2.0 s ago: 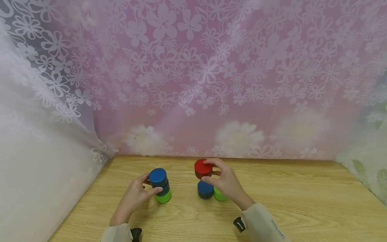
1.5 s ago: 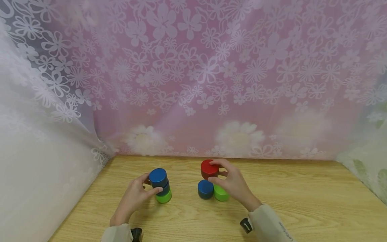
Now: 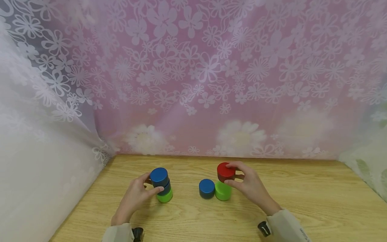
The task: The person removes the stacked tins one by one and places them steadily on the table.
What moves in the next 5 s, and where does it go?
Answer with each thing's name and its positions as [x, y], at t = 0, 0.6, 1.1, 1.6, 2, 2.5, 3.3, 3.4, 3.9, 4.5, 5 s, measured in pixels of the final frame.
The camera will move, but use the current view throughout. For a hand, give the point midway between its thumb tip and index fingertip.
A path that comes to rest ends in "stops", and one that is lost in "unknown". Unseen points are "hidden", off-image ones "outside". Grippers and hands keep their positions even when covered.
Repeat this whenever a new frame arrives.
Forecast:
red round tin: [226, 172] [232, 174] [237, 178] [239, 180] [240, 184] [241, 188] [238, 191] stops
left hand: [165, 180] [165, 180] [165, 180] [165, 179] [165, 180] [165, 180] [165, 180] [165, 180] [165, 182] [166, 187] [167, 188]
right hand: [229, 174] [234, 176] [239, 180] [241, 182] [241, 185] [242, 190] [241, 194] [241, 194] [238, 177] [224, 170] [210, 169]

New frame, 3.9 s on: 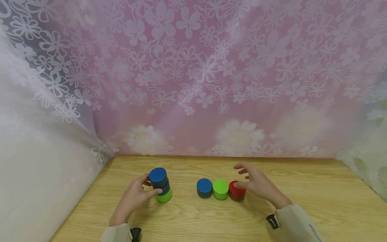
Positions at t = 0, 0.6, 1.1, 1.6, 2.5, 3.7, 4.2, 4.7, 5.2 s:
right hand: [237, 176] [222, 169] [208, 168] [196, 171] [180, 175] [170, 176] [166, 176] [164, 173] [161, 175]

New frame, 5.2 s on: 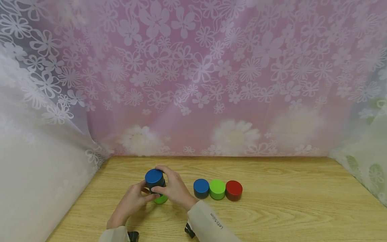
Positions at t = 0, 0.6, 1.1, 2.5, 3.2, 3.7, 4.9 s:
blue round tin: [155, 178] [159, 176] [164, 175] [180, 177] [190, 177] [194, 177] [207, 176]
right hand: [157, 176] [161, 174] [166, 174] [182, 175] [192, 175] [196, 175] [209, 175]

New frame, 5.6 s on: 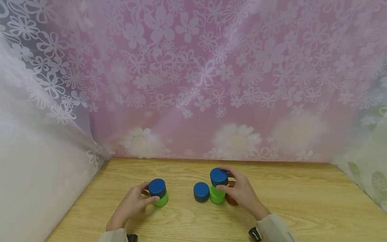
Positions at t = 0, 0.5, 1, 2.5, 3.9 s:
blue round tin: [219, 177] [227, 177] [234, 177] [250, 183] [252, 195]
right hand: [221, 176] [230, 175] [236, 176] [252, 185] [257, 198]

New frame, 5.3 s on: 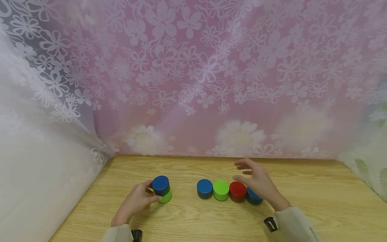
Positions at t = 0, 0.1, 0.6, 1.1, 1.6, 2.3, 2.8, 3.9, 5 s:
right hand: [237, 169] [234, 169] [221, 169] [208, 171] [199, 174] [186, 179] [180, 183] [169, 182] [164, 183]

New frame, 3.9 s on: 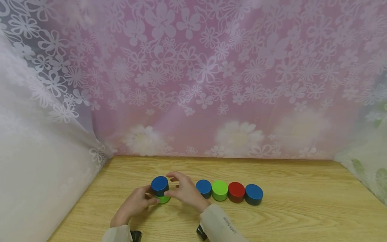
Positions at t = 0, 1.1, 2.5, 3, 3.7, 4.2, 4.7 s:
blue round tin: [160, 186] [160, 185] [173, 182] [181, 180] [190, 180] [197, 182] [205, 180]
right hand: [168, 183] [163, 184] [175, 180] [182, 180] [192, 179] [199, 180] [207, 179]

